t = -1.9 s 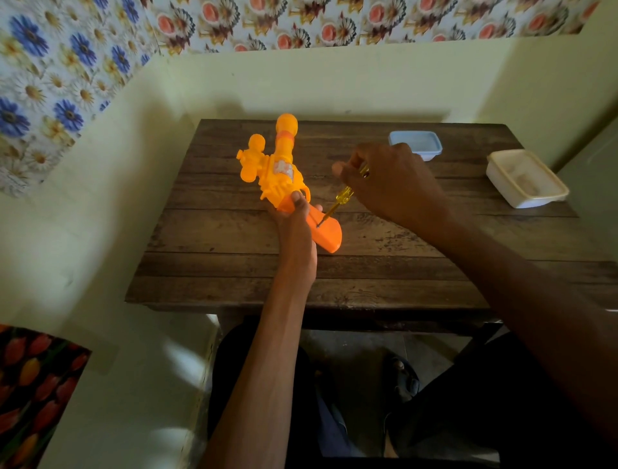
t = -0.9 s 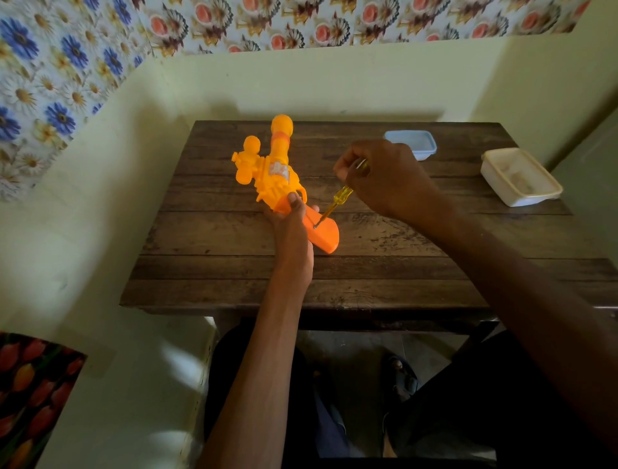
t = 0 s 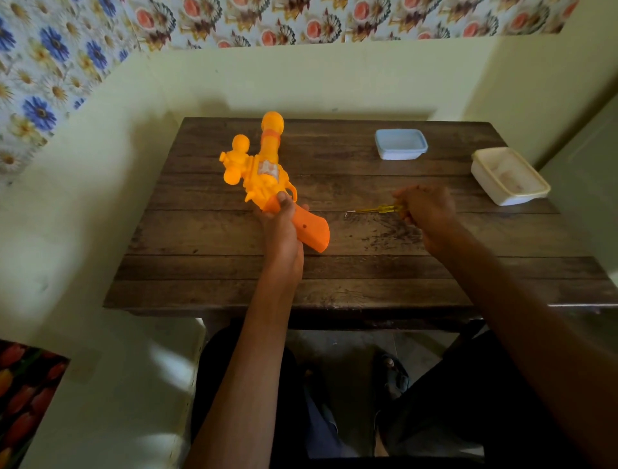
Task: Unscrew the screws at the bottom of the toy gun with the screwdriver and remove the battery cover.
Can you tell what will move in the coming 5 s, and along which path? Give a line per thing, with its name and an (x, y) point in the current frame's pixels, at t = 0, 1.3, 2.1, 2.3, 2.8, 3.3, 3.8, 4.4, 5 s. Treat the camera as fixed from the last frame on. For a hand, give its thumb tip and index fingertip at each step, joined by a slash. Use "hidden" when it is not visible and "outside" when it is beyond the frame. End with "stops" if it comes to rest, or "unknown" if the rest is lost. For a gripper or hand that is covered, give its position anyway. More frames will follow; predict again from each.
yellow screwdriver: (385, 209) (390, 182) (427, 204) (433, 204) (342, 201) (327, 189) (326, 186) (342, 201) hidden
orange battery cover: (313, 229) (313, 229) (313, 229) (313, 229) (321, 216) (315, 211) (312, 212) (320, 219) (309, 212)
tiny metal screw: (347, 214) hidden hidden hidden hidden (411, 218) stops
left hand: (285, 193)/(280, 191) (285, 193)/(278, 192) (288, 193)/(279, 193) (287, 194)/(277, 194) (282, 192)/(299, 190) (281, 193)/(283, 183) (282, 195)/(286, 186) (280, 195)/(276, 186) (278, 197)/(285, 190)
right hand: (401, 191)/(391, 194) (381, 180)/(382, 197) (412, 212)/(423, 219) (418, 207)/(425, 220) (310, 232)/(323, 205) (310, 227)/(320, 198) (312, 235)/(323, 206) (353, 212)/(344, 209) (306, 228)/(313, 211)

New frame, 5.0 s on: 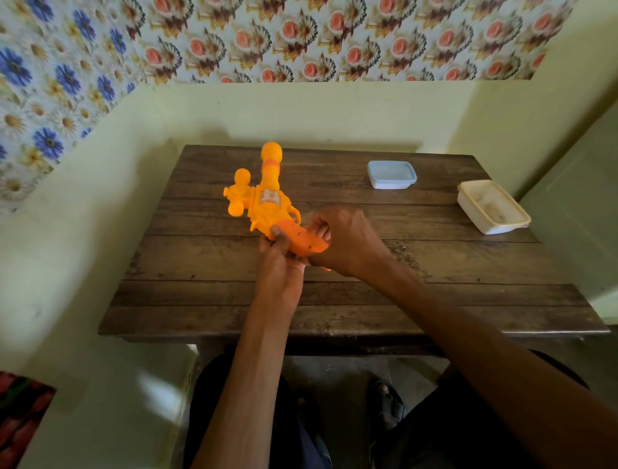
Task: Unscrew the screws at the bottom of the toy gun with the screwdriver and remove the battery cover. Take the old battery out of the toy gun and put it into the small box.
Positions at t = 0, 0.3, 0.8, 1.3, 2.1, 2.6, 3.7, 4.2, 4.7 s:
orange and yellow toy gun: (269, 205) (270, 206) (268, 206) (268, 205) (270, 211) (269, 214) (262, 209) (259, 210) (256, 212)
yellow screwdriver: hidden hidden hidden hidden (351, 242) (351, 242) (318, 212) (309, 211) (306, 216)
orange battery cover: (306, 240) (304, 240) (302, 240) (301, 237) (435, 242) hidden hidden (425, 268) (425, 268)
left hand: (276, 225)/(282, 217) (279, 225)/(283, 214) (277, 228)/(278, 220) (278, 222)/(290, 211) (279, 224)/(284, 221) (280, 227)/(281, 225) (268, 225)/(272, 219) (261, 225)/(267, 220) (254, 226)/(271, 218)
right hand: (303, 255)/(309, 239) (298, 252)/(311, 238) (296, 254)/(307, 237) (296, 255)/(304, 235) (417, 255)/(440, 239) (397, 245)/(414, 235) (327, 197)/(330, 195) (318, 184)/(319, 190) (320, 197)/(322, 199)

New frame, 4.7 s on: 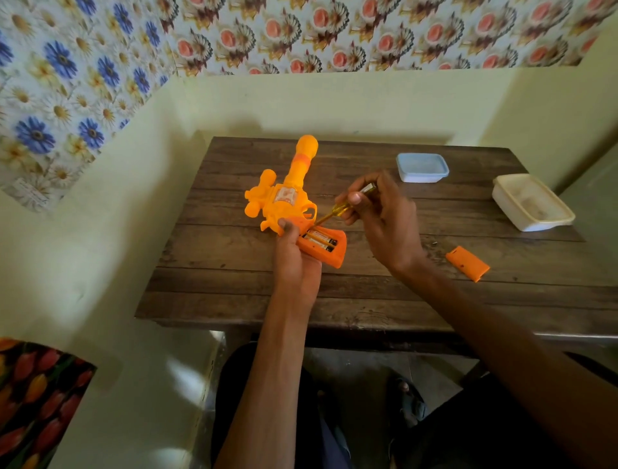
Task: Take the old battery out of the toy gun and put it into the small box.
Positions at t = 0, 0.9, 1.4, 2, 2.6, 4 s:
orange and yellow toy gun: (286, 203) (292, 205) (294, 207) stops
yellow screwdriver: (339, 208) (315, 186) (338, 209) (319, 191) (333, 188) hidden
left hand: (284, 217)/(299, 210) (293, 217)/(307, 212) (292, 220)/(309, 214) (297, 217)/(310, 214) (302, 216)/(307, 213) (296, 217)/(314, 215)
right hand: (353, 188)/(356, 190) (311, 163)/(317, 164) (348, 194)/(346, 195) (316, 168)/(312, 170) (333, 162)/(328, 163) (335, 229)/(318, 227)

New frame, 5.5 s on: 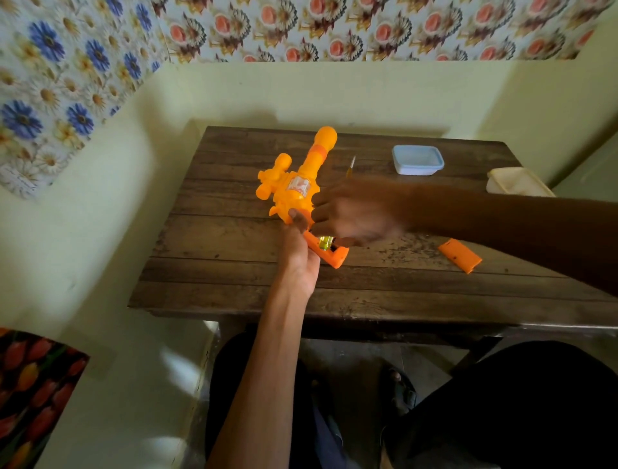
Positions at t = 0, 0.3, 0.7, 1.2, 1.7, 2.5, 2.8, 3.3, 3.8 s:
yellow screwdriver: hidden (354, 238) (357, 221) (370, 225) (397, 213) (378, 204) (341, 195) (335, 200) (344, 205)
single AA battery: hidden (320, 231) (331, 225) (331, 228) (374, 220) (367, 217) stops

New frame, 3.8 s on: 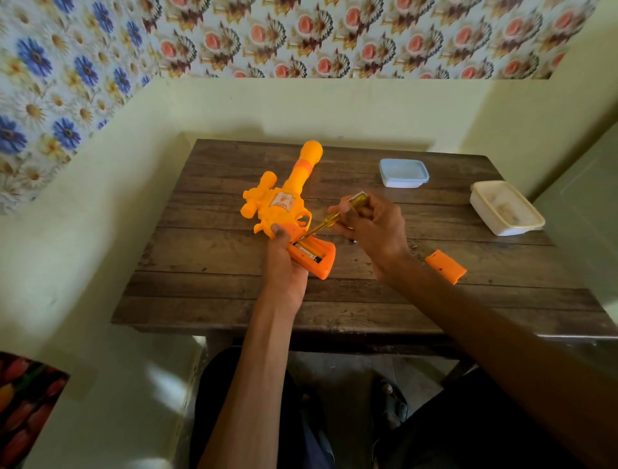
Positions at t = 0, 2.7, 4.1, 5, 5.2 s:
orange and yellow toy gun: (282, 209) (282, 173) (303, 162) (253, 207) (258, 213)
yellow screwdriver: (331, 219) (334, 284) hidden (365, 215) (361, 208)
left hand: (280, 224)/(288, 219) (301, 206)/(285, 200) (320, 177)/(290, 161) (264, 231)/(261, 217) (268, 237)/(256, 223)
right hand: (341, 205)/(340, 206) (314, 234)/(307, 247) (321, 220)/(319, 228) (355, 216)/(359, 216) (353, 212)/(348, 214)

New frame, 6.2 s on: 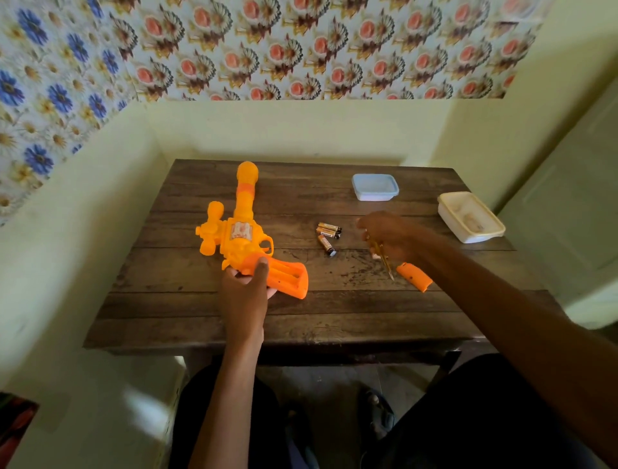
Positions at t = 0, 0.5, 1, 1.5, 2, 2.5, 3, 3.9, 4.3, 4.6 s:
yellow screwdriver: (379, 251) (359, 252) (360, 282) (363, 276) stops
small box with blue lid: (375, 187) (375, 187) (375, 187) (375, 187) (376, 182) (365, 210) (309, 191) (323, 191) stops
left hand: (263, 255)/(254, 254) (260, 254)/(256, 267) (260, 261)/(259, 280) (361, 193)/(363, 190) (364, 168)/(354, 165) (346, 181)/(364, 196) (286, 190)/(297, 172) (309, 193)/(306, 169) (318, 183)/(303, 169) (316, 185)/(301, 170)
right hand: (358, 225)/(357, 231) (363, 258)/(360, 248) (350, 252)/(360, 249) (404, 205)/(399, 211) (391, 189)/(392, 191) (384, 186)/(377, 174) (326, 205)/(330, 211) (335, 212)/(340, 206) (338, 213)/(344, 208) (340, 214)/(342, 211)

